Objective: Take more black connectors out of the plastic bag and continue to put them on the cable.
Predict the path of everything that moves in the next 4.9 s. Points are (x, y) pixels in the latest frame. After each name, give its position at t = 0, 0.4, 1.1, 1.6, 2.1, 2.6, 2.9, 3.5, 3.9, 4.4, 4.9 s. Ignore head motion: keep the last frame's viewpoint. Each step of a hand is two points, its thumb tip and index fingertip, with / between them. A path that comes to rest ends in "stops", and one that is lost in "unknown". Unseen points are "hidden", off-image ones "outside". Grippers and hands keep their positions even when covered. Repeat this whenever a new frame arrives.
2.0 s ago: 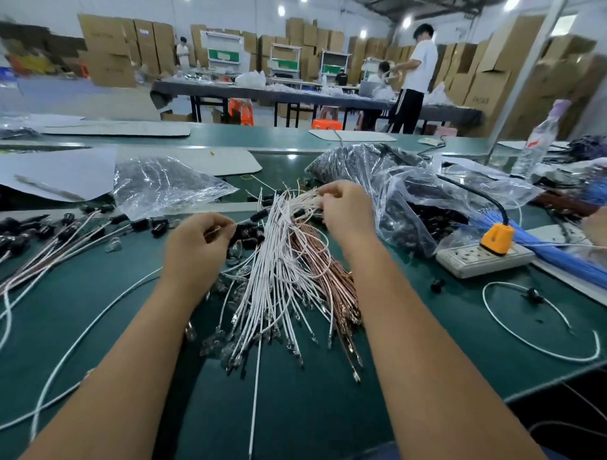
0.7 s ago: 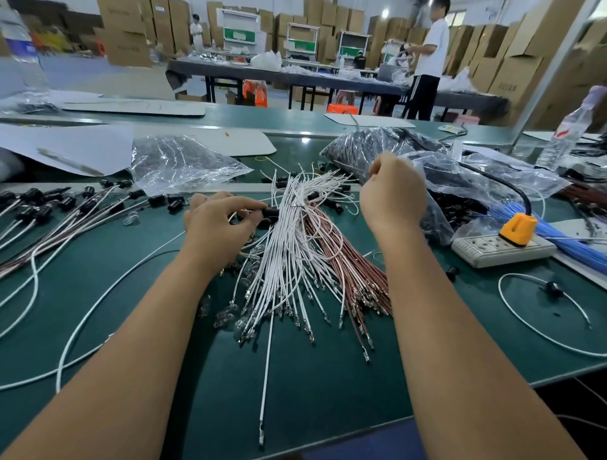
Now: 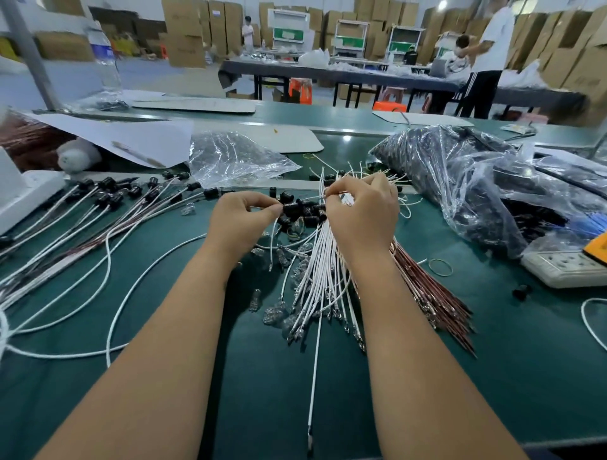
black socket connector: (284, 208) (287, 209) (296, 201) (295, 201) (295, 203) (284, 197) (291, 199) (297, 201) (295, 194) (297, 190) (297, 188)
brown wire: (308, 199) (306, 202) (290, 200) (278, 199) (281, 203) (200, 237) (200, 238) (198, 244) (197, 246) (199, 244) (200, 236)
left hand: (280, 205)/(281, 207) (280, 203)/(281, 209) (286, 195)/(281, 201) (279, 200)/(288, 189) (270, 200)/(275, 198) (272, 197)/(276, 199) (280, 202)/(282, 203) (286, 207)/(288, 214) (287, 201)/(288, 207) (289, 200)/(292, 200) (289, 199)/(286, 201)
right hand: (336, 193)/(326, 190) (325, 198)/(316, 197) (300, 201)/(295, 191) (298, 203)/(292, 198) (299, 203)/(295, 200) (310, 195)/(303, 196) (313, 194)/(308, 196) (309, 195)/(306, 195) (302, 198)/(299, 196) (286, 197)/(287, 193) (285, 195)/(288, 194)

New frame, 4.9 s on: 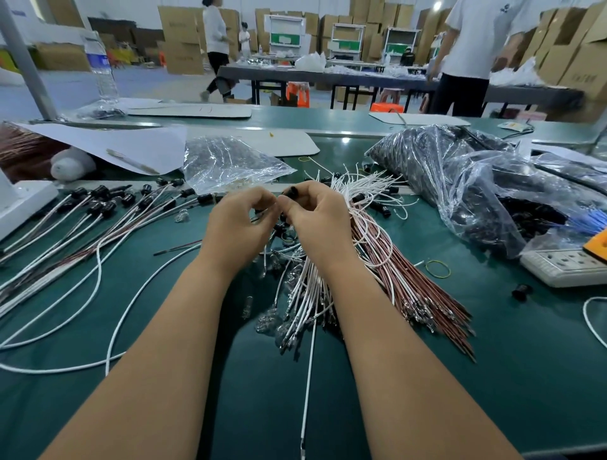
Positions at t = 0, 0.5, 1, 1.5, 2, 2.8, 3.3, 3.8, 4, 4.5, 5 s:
black socket connector: (290, 193) (242, 170) (269, 202) (277, 202) (284, 206) (286, 210) (280, 209) (285, 210) (282, 211) (254, 188) (244, 182)
brown wire: (192, 244) (175, 242) (177, 245) (182, 245) (186, 243) (185, 239) (182, 239) (185, 240) (182, 240) (176, 245) (168, 252)
left hand: (283, 203)/(279, 206) (238, 184)/(244, 177) (261, 208)/(267, 209) (268, 210)/(275, 213) (274, 213)/(283, 218) (278, 209)/(278, 215) (274, 212)/(276, 215) (278, 215)/(281, 209) (275, 217)/(278, 212) (245, 197)/(252, 193) (248, 188)/(248, 182)
right hand: (278, 199)/(281, 199) (308, 213)/(297, 214) (299, 244)/(298, 237) (296, 222)/(298, 219) (306, 194)/(299, 192) (297, 204)/(293, 203) (294, 207)/(291, 209) (300, 203)/(295, 204) (294, 208)/(292, 211) (305, 197)/(299, 196) (291, 202)/(288, 195)

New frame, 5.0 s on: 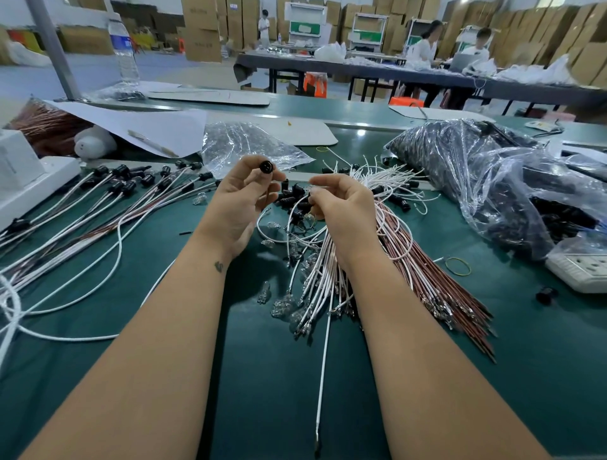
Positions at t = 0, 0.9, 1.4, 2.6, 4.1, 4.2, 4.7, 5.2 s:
black socket connector: (267, 167) (302, 193) (305, 198) (331, 183) (241, 187) stops
brown wire: (188, 232) (202, 227) (201, 226) (298, 195) (169, 194) (169, 194) (169, 194) hidden
small clear bulb: (307, 188) (316, 191) (315, 196) hidden (253, 182) (253, 182) (253, 182) hidden
black socket connector: hidden hidden hidden hidden (319, 212) (322, 212) (306, 196) (288, 178)
left hand: (269, 173)/(271, 166) (292, 193)/(298, 199) (297, 196)/(302, 202) (290, 200)/(293, 211) (313, 207)/(319, 194) (319, 209)/(320, 200) (323, 209)/(325, 204) (290, 184)/(290, 174)
right hand: (311, 190)/(309, 182) (324, 180)/(321, 186) (318, 185)/(318, 193) (338, 175)/(339, 175) (415, 227)/(414, 231) (425, 226)/(426, 221) (414, 174)/(410, 154) (338, 191)/(330, 187)

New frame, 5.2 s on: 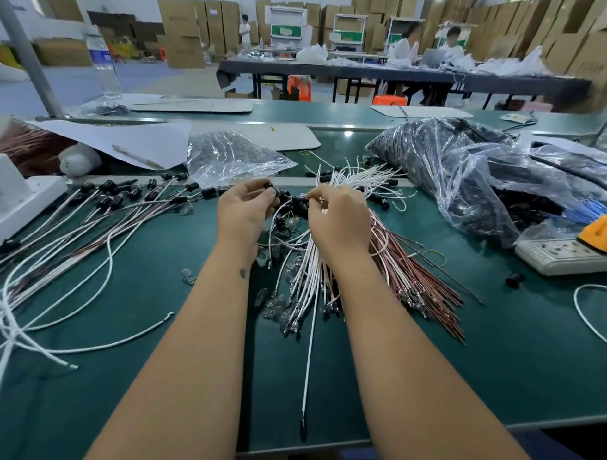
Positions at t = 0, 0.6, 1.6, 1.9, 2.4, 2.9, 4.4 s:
black socket connector: (269, 187) (278, 189) (286, 193) (290, 193) (298, 199) stops
brown wire: (303, 197) (303, 194) (304, 197) (307, 197) (309, 200) (380, 225) (220, 232)
left hand: (272, 192)/(271, 183) (276, 193)/(273, 186) (284, 198)/(284, 189) (287, 198)/(287, 188) (295, 205)/(294, 194) (288, 200)/(295, 197) (288, 201)/(295, 198)

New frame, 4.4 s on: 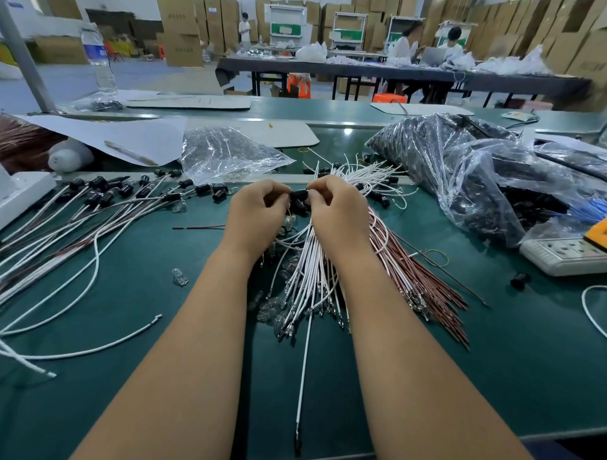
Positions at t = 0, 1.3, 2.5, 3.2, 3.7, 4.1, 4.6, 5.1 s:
black socket connector: (298, 196) (299, 196) (299, 195) (290, 183) (285, 194) (289, 198) (291, 166) (272, 150)
brown wire: (213, 228) (209, 223) (207, 235) (200, 242) (197, 247) (197, 246) (206, 225) (197, 230)
left hand: (284, 196)/(292, 193) (286, 197)/(291, 194) (294, 194)/(298, 193) (281, 182)/(283, 180) (275, 189)/(280, 195) (280, 191)/(283, 198) (274, 171)/(280, 167) (258, 156)/(257, 157)
right hand: (313, 191)/(306, 188) (315, 188)/(312, 188) (304, 185)/(300, 185) (378, 182)/(364, 170) (314, 212)/(338, 212) (351, 217)/(351, 217) (290, 192)/(279, 189) (360, 157)/(350, 164)

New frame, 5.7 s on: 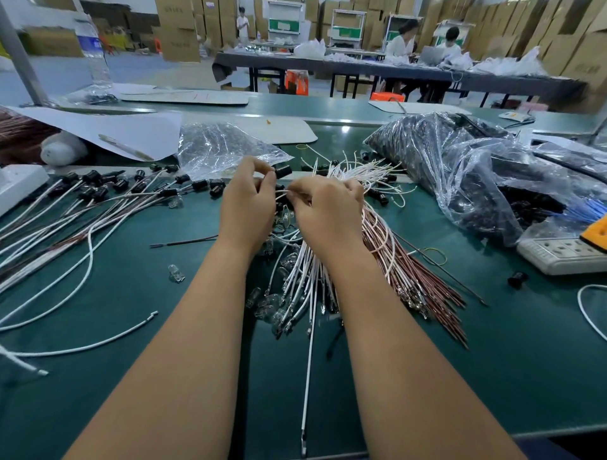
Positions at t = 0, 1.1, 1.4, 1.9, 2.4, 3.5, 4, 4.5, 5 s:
black socket connector: (283, 172) (291, 187) (283, 187) (294, 184) (288, 185) (310, 190) (297, 187) (298, 190) (304, 189)
brown wire: (199, 240) (201, 236) (193, 238) (198, 233) (193, 236) (277, 187) (211, 206) (203, 202) (281, 187)
white wire: (284, 193) (289, 196) (399, 234) (399, 236) (398, 222) (280, 190) (211, 214) (194, 225) (176, 239)
left hand: (271, 174)/(273, 174) (284, 183)/(289, 187) (272, 182)/(277, 186) (283, 180)/(286, 192) (278, 178)/(283, 182) (254, 186)/(253, 186) (268, 186)/(285, 170) (273, 185)/(285, 188) (265, 188)/(268, 187)
right hand: (288, 187)/(282, 184) (303, 193)/(295, 188) (334, 181)/(326, 177) (333, 182)/(325, 178) (331, 190)/(317, 181) (323, 189)/(316, 182) (302, 185)/(298, 183) (306, 189)/(299, 186) (313, 190)/(307, 185)

